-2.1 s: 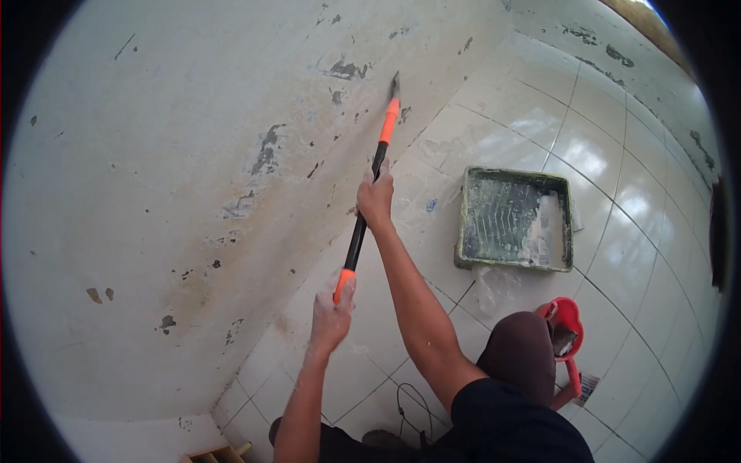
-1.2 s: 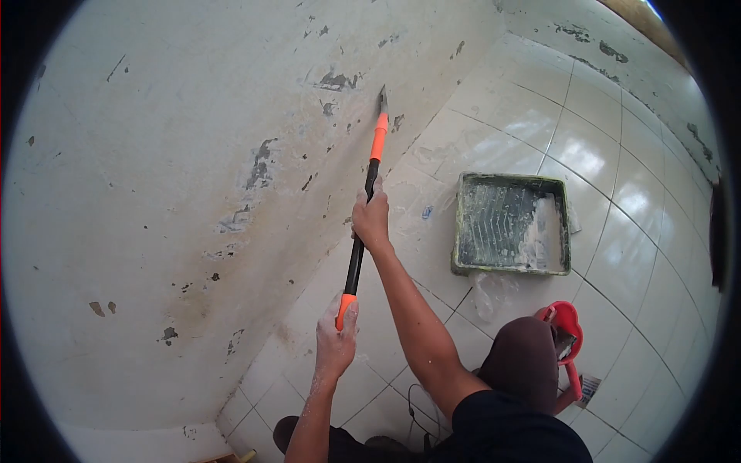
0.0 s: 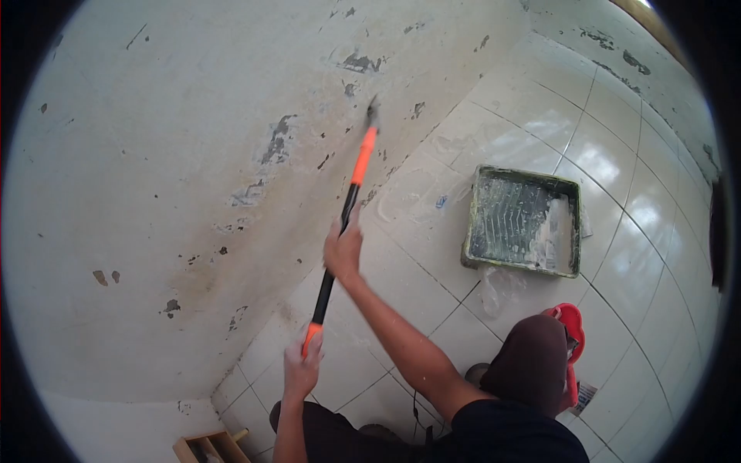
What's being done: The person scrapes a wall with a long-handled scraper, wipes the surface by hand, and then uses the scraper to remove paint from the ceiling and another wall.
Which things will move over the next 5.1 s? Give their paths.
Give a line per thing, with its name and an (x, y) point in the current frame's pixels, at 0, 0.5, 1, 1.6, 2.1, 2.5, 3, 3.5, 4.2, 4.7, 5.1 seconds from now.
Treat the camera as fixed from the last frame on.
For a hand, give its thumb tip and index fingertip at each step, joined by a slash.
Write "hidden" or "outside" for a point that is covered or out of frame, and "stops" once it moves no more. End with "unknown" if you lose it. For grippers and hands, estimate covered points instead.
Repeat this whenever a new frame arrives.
orange and black long-handled scraper: (344, 226) (381, 186) (386, 185) (373, 190) (395, 130) (365, 192) (355, 173) (405, 130) (384, 164) (303, 204) (329, 182)
left hand: (320, 335)/(315, 325) (357, 281)/(351, 274) (366, 283)/(358, 277) (366, 310)/(365, 300) (383, 238)/(383, 243) (354, 308)/(346, 297) (329, 274)/(329, 279) (401, 237)/(398, 241) (393, 307)/(370, 278) (295, 340)/(292, 324) (320, 314)/(315, 293)
right hand: (337, 221)/(359, 203) (377, 174)/(399, 158) (378, 178)/(399, 162) (370, 172)/(389, 153) (389, 114)/(396, 110) (362, 176)/(377, 161) (355, 152)/(380, 138) (395, 116)/(410, 104) (374, 149)/(395, 126) (297, 195)/(323, 168) (328, 156)/(348, 136)

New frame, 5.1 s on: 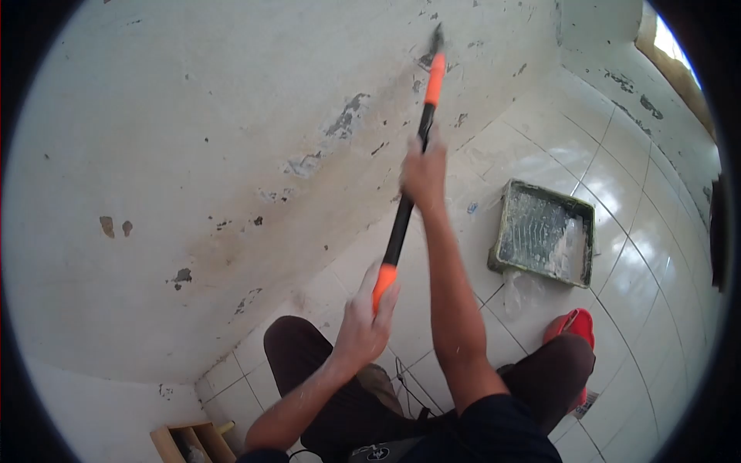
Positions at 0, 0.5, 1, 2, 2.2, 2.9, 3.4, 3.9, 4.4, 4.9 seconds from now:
orange and black long-handled scraper: (417, 160) (375, 158) (320, 254) (374, 223) (394, 201) (403, 202) (404, 210) (406, 215) (407, 216) (443, 182)
left hand: (397, 289)/(383, 270) (311, 256)/(309, 244) (286, 378)/(280, 361) (335, 331)/(336, 331) (347, 298)/(344, 299) (358, 293)/(354, 284) (366, 296)/(362, 292) (370, 292)/(362, 282) (370, 294)/(363, 283) (414, 249)/(404, 239)
right hand: (411, 138)/(427, 125) (395, 126)/(386, 128) (327, 224)/(340, 212) (392, 182)/(400, 176) (410, 161)/(406, 164) (416, 164)/(421, 163) (417, 176)/(415, 177) (421, 179)/(416, 182) (419, 181)/(419, 184) (451, 154)/(448, 158)

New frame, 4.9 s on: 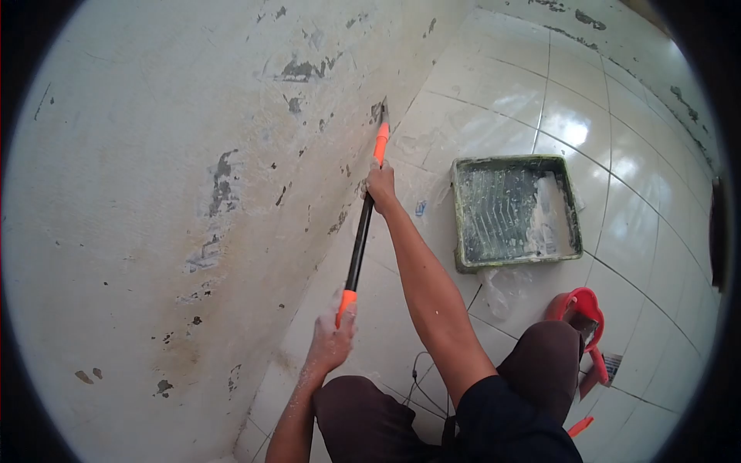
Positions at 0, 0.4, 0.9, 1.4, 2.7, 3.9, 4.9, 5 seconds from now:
orange and black long-handled scraper: (368, 204) (296, 246) (241, 304) (317, 245) (410, 119) (399, 125) (393, 111) (397, 106)
left hand: (351, 309)/(341, 292) (286, 359)/(295, 354) (213, 427)/(226, 383) (304, 371)/(315, 333) (423, 174)/(411, 176) (417, 187)/(394, 182) (409, 168)/(395, 167) (411, 152)/(403, 158)
right hand: (371, 161)/(372, 164) (299, 202)/(326, 176) (263, 209)/(273, 194) (321, 161)/(326, 159) (403, 86)/(401, 88) (389, 92)/(402, 84) (388, 72)/(397, 68) (393, 67)/(394, 66)

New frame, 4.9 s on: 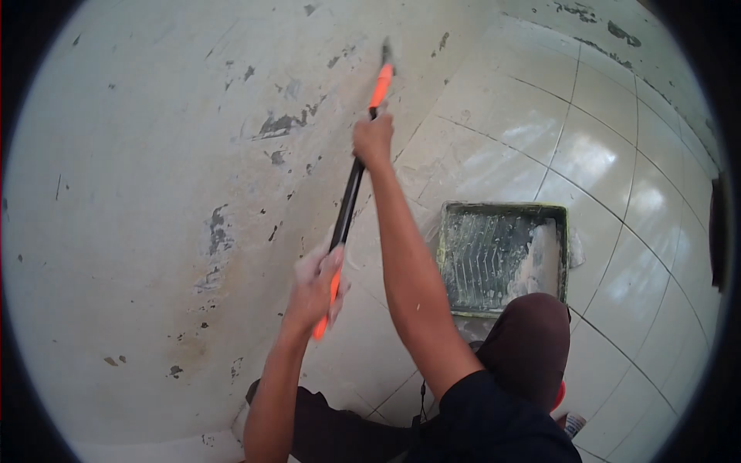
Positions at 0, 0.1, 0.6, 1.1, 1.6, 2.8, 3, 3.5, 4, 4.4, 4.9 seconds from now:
orange and black long-handled scraper: (357, 176) (366, 166) (385, 158) (375, 180) (388, 168) (361, 200) (367, 204) (367, 215) (357, 227) (335, 256) (314, 266)
left hand: (345, 256)/(345, 242) (353, 236)/(355, 231) (377, 222)/(375, 214) (367, 245)/(360, 229) (382, 228)/(381, 219) (354, 289)/(349, 265) (356, 281)/(355, 267) (356, 285)/(356, 280) (343, 293)/(340, 288) (324, 337)/(327, 326) (312, 358)/(307, 332)
right hand: (366, 121)/(380, 111) (376, 111)/(381, 106) (389, 105)/(393, 103) (381, 123)/(396, 114) (391, 117)/(400, 111) (363, 144)/(383, 125) (369, 150)/(390, 134) (375, 171)/(383, 166) (366, 175)/(383, 163) (341, 200)/(362, 180) (315, 204)/(330, 185)

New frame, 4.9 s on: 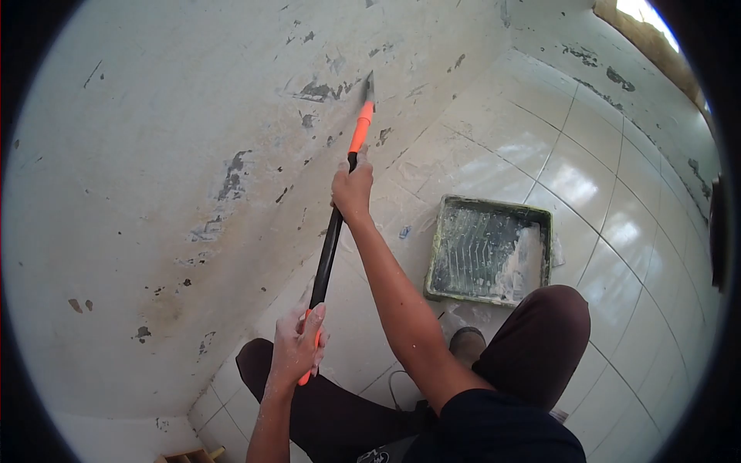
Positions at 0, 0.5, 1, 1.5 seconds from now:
orange and black long-handled scraper: (337, 215) (320, 223) (321, 227) (349, 192)
left hand: (327, 304)/(319, 282) (306, 322)/(300, 296) (308, 327)/(303, 300) (333, 278)/(328, 260)
right hand: (343, 163)/(358, 151) (329, 165)/(353, 145) (330, 158)/(346, 143) (360, 134)/(371, 123)

